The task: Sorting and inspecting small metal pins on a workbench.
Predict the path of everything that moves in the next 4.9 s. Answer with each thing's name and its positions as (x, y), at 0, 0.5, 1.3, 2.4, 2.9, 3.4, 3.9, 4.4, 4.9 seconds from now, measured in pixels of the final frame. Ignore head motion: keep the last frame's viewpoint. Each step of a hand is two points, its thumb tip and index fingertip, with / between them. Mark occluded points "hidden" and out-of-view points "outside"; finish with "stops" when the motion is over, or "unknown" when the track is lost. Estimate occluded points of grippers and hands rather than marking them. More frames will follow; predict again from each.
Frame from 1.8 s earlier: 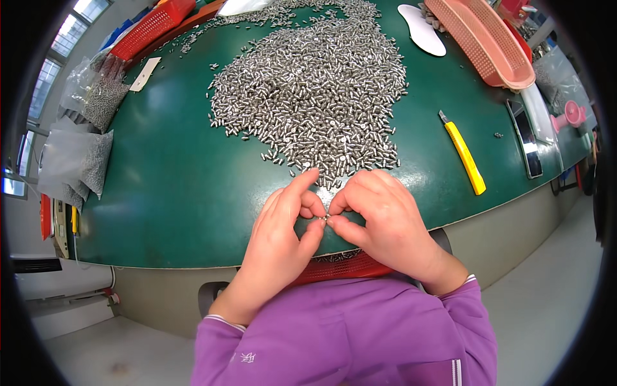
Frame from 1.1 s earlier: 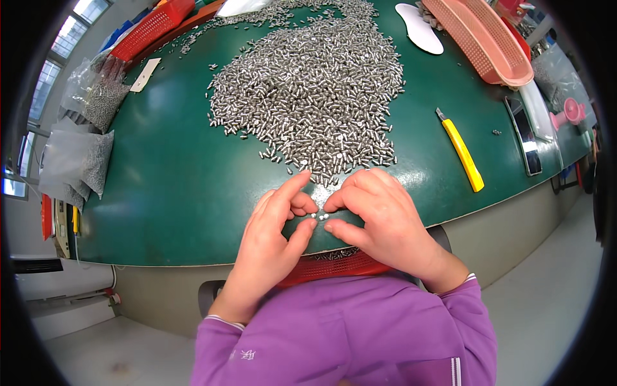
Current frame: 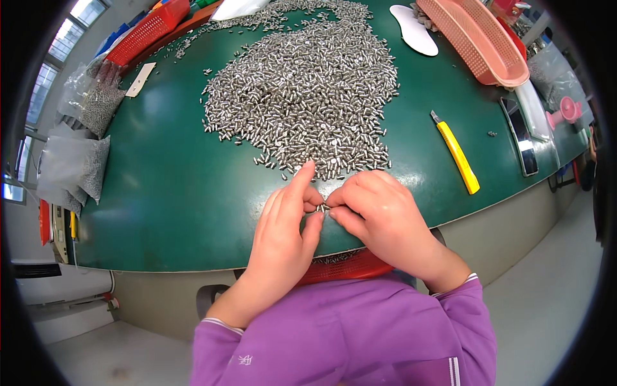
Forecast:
left hand: (315, 216)/(312, 161) (315, 219)/(314, 165) (314, 221)/(313, 166) (318, 224)/(319, 169) (308, 225)/(312, 171) (307, 255)/(316, 197) (305, 210)/(311, 162) (303, 209)/(299, 161) (307, 218)/(309, 169)
right hand: (337, 212)/(340, 204) (339, 213)/(334, 205) (346, 215)/(350, 208) (341, 222)/(346, 211) (340, 226)/(342, 211) (342, 250)/(342, 234) (327, 215)/(327, 204) (330, 213)/(324, 200) (339, 216)/(335, 211)

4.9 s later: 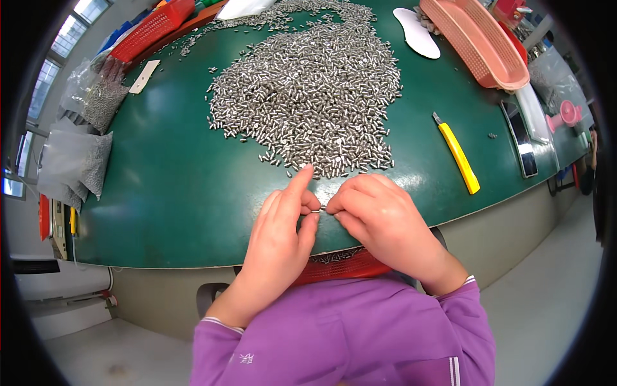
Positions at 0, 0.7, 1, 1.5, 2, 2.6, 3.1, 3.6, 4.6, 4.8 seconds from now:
small bunch of metal pins: (323, 209) (317, 209) (317, 213) (321, 214) (321, 213) (320, 218) (321, 219) (321, 219) (326, 235) (335, 266)
left hand: (310, 216)/(313, 166) (303, 213)/(303, 164) (305, 216)/(304, 166) (309, 223)/(305, 168) (312, 220)/(308, 168) (313, 221)/(310, 169) (312, 224)/(314, 166) (312, 224)/(309, 167) (317, 239)/(320, 185) (323, 269)/(342, 214)
right hand: (342, 214)/(339, 208) (334, 213)/(329, 205) (336, 216)/(323, 209) (336, 219)/(324, 206) (332, 215)/(330, 204) (332, 218)/(326, 210) (335, 224)/(328, 209) (333, 224)/(326, 212) (337, 240)/(341, 230) (347, 260)/(350, 247)

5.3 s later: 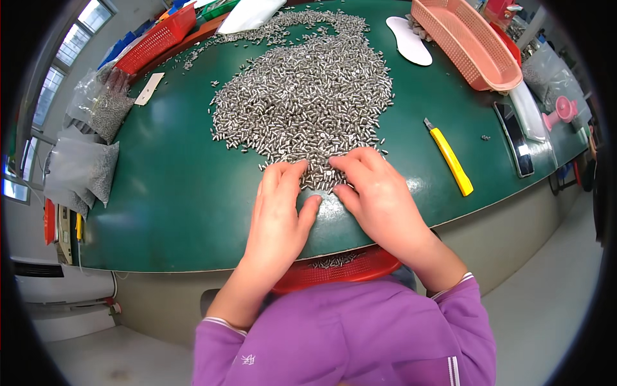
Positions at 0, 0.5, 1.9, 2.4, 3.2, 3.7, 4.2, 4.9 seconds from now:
small bunch of metal pins: hidden hidden (326, 213) (325, 215) (324, 216) (320, 220) stops
left hand: (309, 199)/(303, 159) (314, 221)/(313, 180) (318, 221)/(326, 179) (319, 221)/(328, 183) (314, 227)/(323, 184) (312, 225)/(318, 185) (314, 232)/(312, 179) (316, 230)/(309, 178)
right hand: (342, 189)/(337, 163) (344, 213)/(339, 197) (338, 217)/(346, 211) (340, 218)/(344, 212) (338, 220)/(338, 209) (334, 227)/(330, 216) (332, 228)/(331, 219) (334, 223)/(334, 216)

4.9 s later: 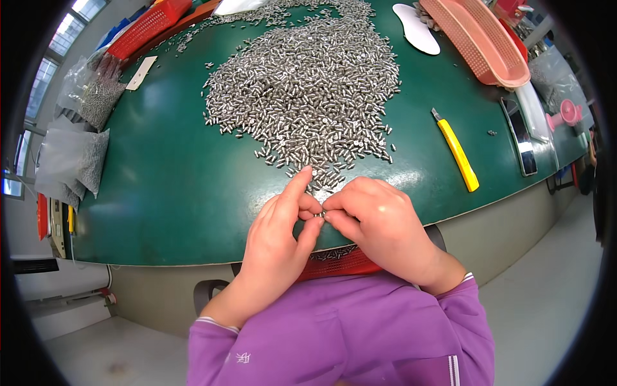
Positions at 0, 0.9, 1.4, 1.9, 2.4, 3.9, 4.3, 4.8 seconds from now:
left hand: (315, 222)/(310, 168) (318, 226)/(316, 172) (313, 224)/(314, 172) (303, 226)/(301, 172) (305, 223)/(306, 167) (312, 208)/(318, 158) (306, 207)/(311, 152) (305, 206)/(304, 153)
right hand: (335, 216)/(336, 209) (337, 225)/(338, 213) (335, 226)/(336, 214) (331, 227)/(333, 212) (331, 226)/(334, 213) (337, 205)/(340, 196) stops

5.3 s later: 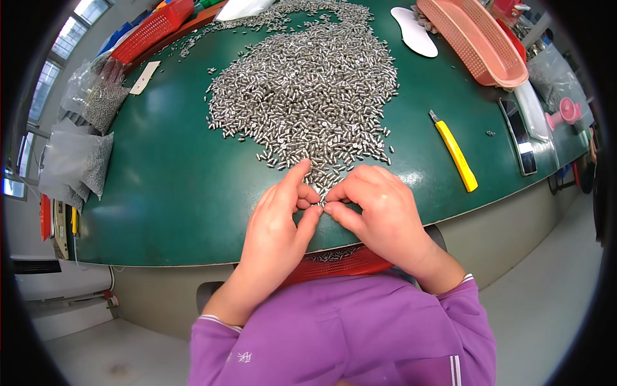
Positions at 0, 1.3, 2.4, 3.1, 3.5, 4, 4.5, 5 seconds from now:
small bunch of metal pins: (321, 205) (334, 214) (333, 214) hidden hidden hidden hidden hidden
left hand: (313, 210)/(309, 161) (318, 216)/(332, 170) (317, 218)/(321, 167) (283, 215)/(286, 199) (249, 220)/(250, 195) (277, 214)/(267, 173) (318, 212)/(323, 167) (318, 216)/(320, 172)
right hand: (332, 207)/(339, 202) (339, 221)/(343, 209) (339, 222)/(342, 210) (335, 242)/(330, 232) (359, 245)/(357, 232) (349, 198)/(349, 186) (341, 210)/(345, 202) (339, 217)/(348, 209)

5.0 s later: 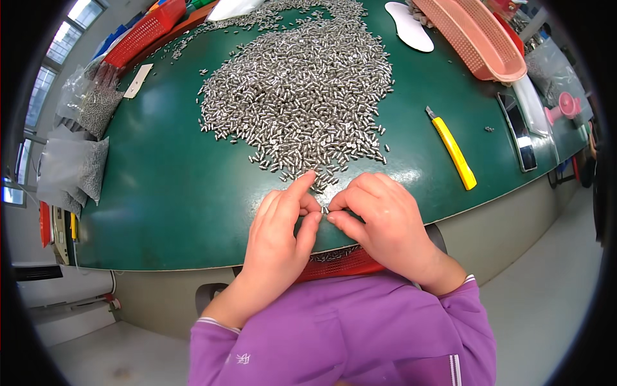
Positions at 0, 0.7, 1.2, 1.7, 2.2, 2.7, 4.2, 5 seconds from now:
small bunch of metal pins: (324, 210) (326, 214) (336, 253) hidden hidden hidden hidden hidden
small bunch of metal pins: hidden hidden hidden (326, 194) (320, 202) (319, 204) (312, 208) (329, 262)
left hand: (313, 217)/(313, 173) (315, 219)/(315, 174) (316, 264)/(331, 203) (311, 203)/(316, 152) (309, 208)/(311, 159) (306, 209)/(303, 158) (306, 212)/(296, 163) (314, 260)/(329, 202)
right hand: (334, 218)/(343, 209) (338, 218)/(345, 215) (352, 244)/(352, 239) (340, 195)/(344, 190) (332, 205)/(333, 197) (330, 208)/(336, 202) (326, 209)/(326, 202) (340, 248)/(341, 242)

